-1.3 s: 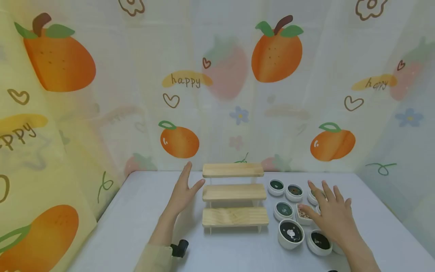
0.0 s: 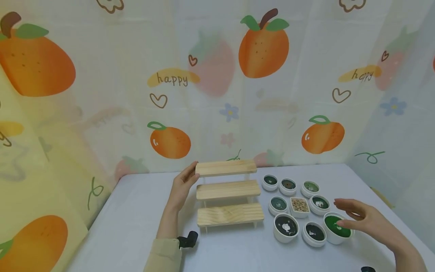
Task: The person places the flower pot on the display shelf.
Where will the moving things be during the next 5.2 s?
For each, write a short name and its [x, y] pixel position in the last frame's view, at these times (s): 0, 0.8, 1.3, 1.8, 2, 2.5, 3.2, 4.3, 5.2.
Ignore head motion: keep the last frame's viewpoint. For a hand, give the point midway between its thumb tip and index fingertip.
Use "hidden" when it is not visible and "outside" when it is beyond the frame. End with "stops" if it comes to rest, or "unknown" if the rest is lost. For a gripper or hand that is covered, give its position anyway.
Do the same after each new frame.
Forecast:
large white pot with bright green filling: [337, 228] [337, 228] [338, 228] [338, 224] [337, 220] [332, 209] [295, 187] [246, 158] [213, 155]
right hand: [329, 209] [334, 222] [333, 222] [333, 218] [332, 215] [327, 204] [291, 183] [242, 155] [209, 150]

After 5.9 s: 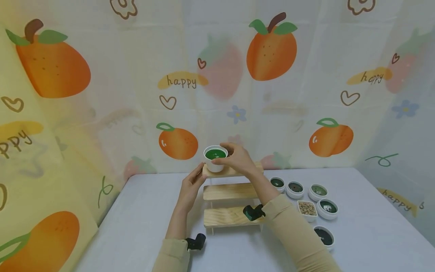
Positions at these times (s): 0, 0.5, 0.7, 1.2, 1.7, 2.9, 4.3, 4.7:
right hand: [212, 152] [211, 153] [211, 153] [216, 151] [230, 148] [285, 174] [315, 217] [316, 223]

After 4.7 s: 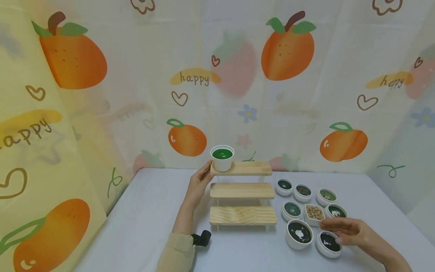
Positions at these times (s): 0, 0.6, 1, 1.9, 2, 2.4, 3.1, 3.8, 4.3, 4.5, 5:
shallow round white pot with dark filling: [329, 244] [329, 244] [329, 244] [329, 241] [329, 241] [332, 238] [330, 230] [314, 213] [301, 197] [295, 192] [283, 177]
right hand: [324, 229] [324, 235] [324, 238] [323, 236] [324, 236] [326, 232] [325, 224] [310, 207] [295, 192] [291, 187] [278, 173]

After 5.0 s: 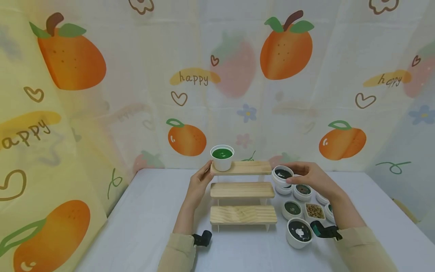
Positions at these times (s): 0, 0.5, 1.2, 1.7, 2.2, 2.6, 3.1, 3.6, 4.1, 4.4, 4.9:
shallow round white pot with dark filling: [283, 176] [267, 163] [253, 158] [246, 159] stops
right hand: [278, 172] [263, 159] [250, 154] [242, 155] [242, 155] [242, 156] [241, 156] [241, 156] [244, 154] [249, 153] [263, 154]

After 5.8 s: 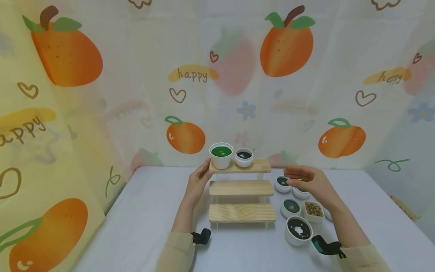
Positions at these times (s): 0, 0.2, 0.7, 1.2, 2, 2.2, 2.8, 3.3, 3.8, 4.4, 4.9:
tall white pot with black and white filling: [298, 231] [298, 231] [298, 231] [298, 231] [298, 231] [299, 231] [298, 231] [298, 231] [299, 227] [296, 215] [291, 202]
right hand: [282, 173] [285, 179] [292, 195] [296, 207] [296, 219] [296, 222] unknown

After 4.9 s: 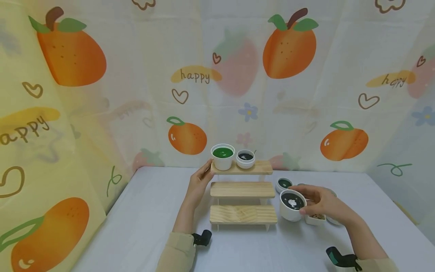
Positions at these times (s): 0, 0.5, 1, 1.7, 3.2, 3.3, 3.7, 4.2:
tall white pot with black and white filling: [292, 205] [286, 186] [281, 174] [275, 160] [267, 157] stops
right hand: [289, 199] [283, 181] [278, 168] [272, 155] [264, 151] [264, 151] [266, 151] [278, 154]

